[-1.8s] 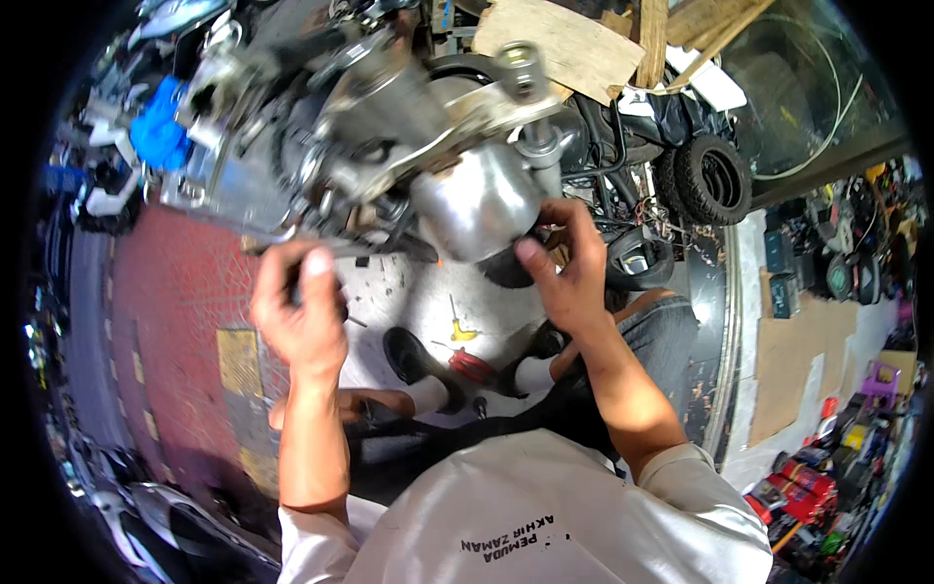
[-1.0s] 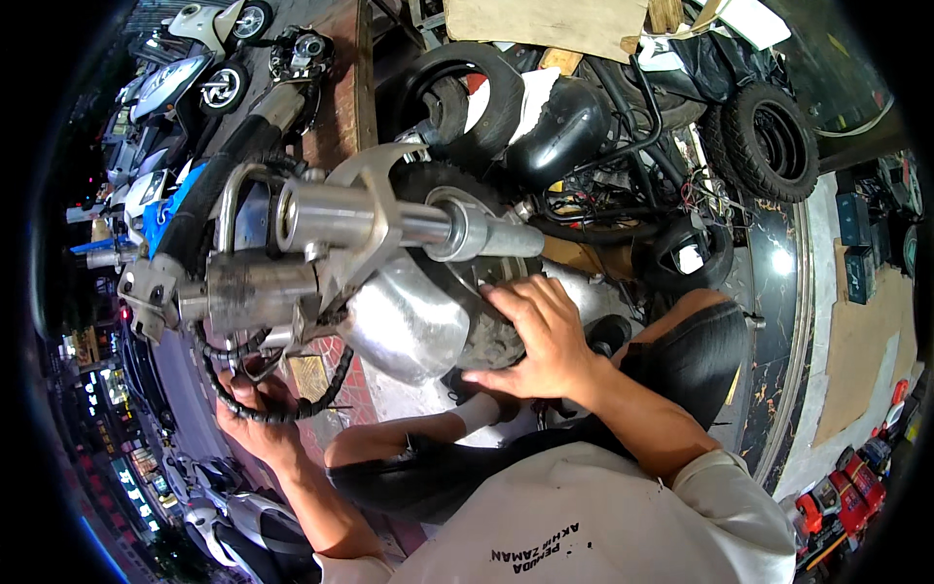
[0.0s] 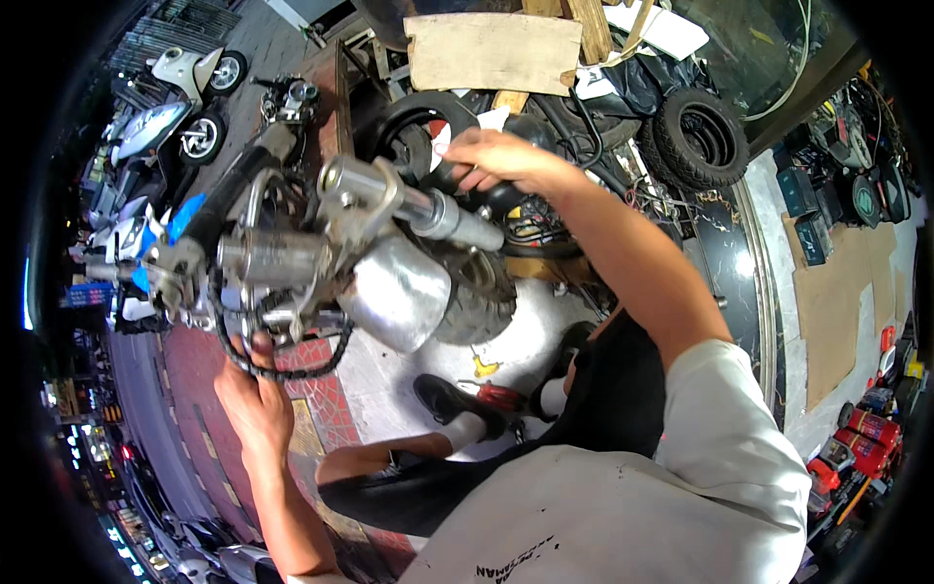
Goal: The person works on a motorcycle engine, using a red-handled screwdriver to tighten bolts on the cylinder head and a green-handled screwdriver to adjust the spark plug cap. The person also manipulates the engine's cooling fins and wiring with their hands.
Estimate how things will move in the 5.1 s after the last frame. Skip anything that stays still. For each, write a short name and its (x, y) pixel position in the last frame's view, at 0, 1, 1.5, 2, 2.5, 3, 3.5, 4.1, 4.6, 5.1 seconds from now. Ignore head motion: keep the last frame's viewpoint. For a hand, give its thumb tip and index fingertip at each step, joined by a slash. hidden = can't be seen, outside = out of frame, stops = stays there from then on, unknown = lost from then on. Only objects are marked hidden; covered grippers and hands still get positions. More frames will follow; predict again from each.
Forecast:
small black unit with silver bracket: hidden (366, 197) (310, 151) (312, 194) (321, 175) (323, 177) (326, 180) (324, 176) (327, 175) (319, 172)
left hand: (258, 333)/(262, 349) (266, 380)/(264, 392) (281, 400)/(266, 393) (288, 419)/(269, 401) (288, 414)/(269, 393) (279, 394)/(269, 395) (276, 387)/(270, 390) (287, 399)/(269, 385) (276, 353)/(266, 344) (282, 345)/(273, 354)
right hand: (439, 150)/(450, 154) (366, 179)/(357, 209) (305, 138)/(312, 155) (285, 190)/(292, 178) (328, 158)/(330, 155) (374, 210)/(376, 232) (331, 135)/(335, 134) (329, 182)/(336, 170) (345, 180)/(343, 157) (334, 196)/(321, 152)

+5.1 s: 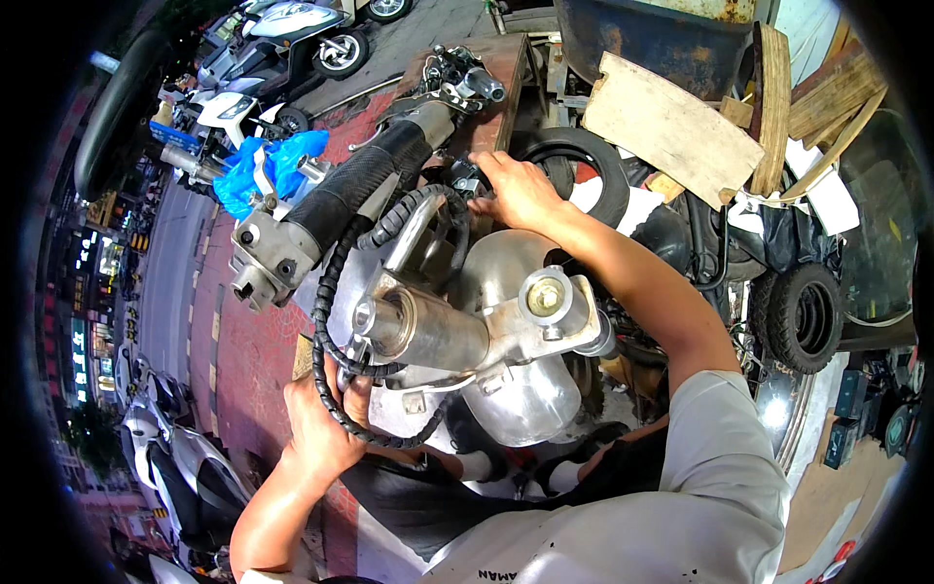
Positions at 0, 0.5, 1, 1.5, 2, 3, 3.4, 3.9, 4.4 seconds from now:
front fork and wheel assembly with chrome fender: (522, 336) (522, 336) (522, 336) (522, 336) (538, 351) (541, 321) (536, 313) (529, 320) (520, 340)
left hand: (369, 374)/(350, 367) (377, 364)/(359, 365) (384, 351)/(361, 339) (378, 366)/(364, 343) (463, 406)/(460, 403) (465, 380)/(486, 385) (460, 367)/(472, 371) (473, 371)/(480, 374) (489, 376)/(484, 381)
right hand: (470, 212)/(475, 157) (477, 195)/(465, 156) (514, 187)/(521, 146) (699, 297)/(696, 279) (547, 393)/(604, 348) (593, 358)/(623, 293) (592, 352)/(629, 287) (572, 361)/(612, 279) (563, 387)/(609, 299)

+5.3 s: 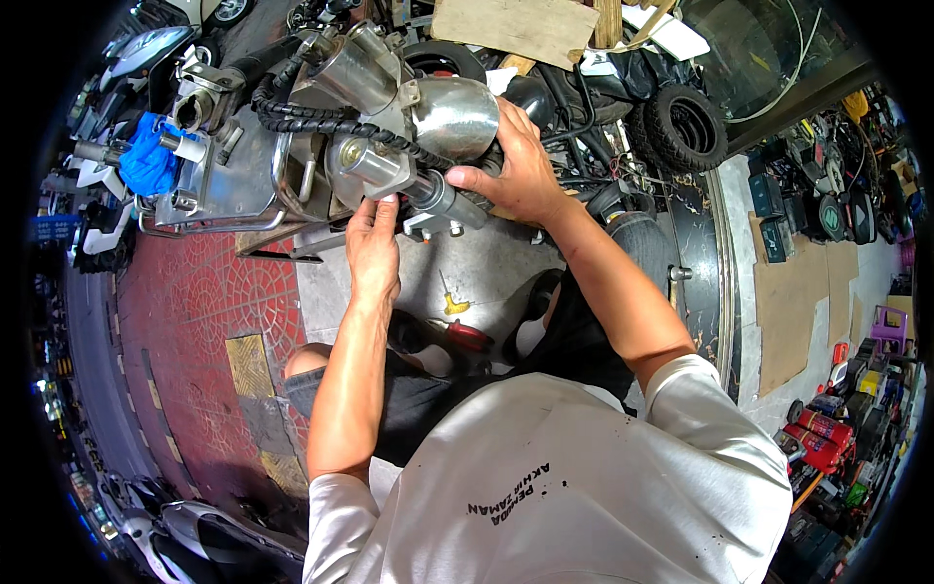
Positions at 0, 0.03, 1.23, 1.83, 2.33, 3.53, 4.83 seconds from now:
front fork and wheel assembly with chrome fender: (423, 139) (422, 138) (428, 135) (427, 139) (427, 139) (417, 120) (394, 128)
black spiral-wrapped cable: (350, 127) (350, 127) (350, 127) (302, 204) (281, 183) (256, 186) (256, 186)
yellow T-handle hex driver: (454, 305) (454, 305) (454, 305) (454, 305) (454, 305) (455, 300) (462, 134)
left hand: (387, 192)/(398, 183) (387, 192)/(399, 182) (377, 184)/(394, 180) (376, 197)/(383, 195) (364, 203)/(373, 197) (351, 198)/(340, 164) (360, 175)/(353, 143)
right hand: (447, 181)/(476, 96) (446, 180)/(477, 97) (450, 176)/(490, 106) (390, 255)/(377, 211) (399, 268)/(368, 204) (454, 314)/(454, 308) (420, 142)/(425, 138)

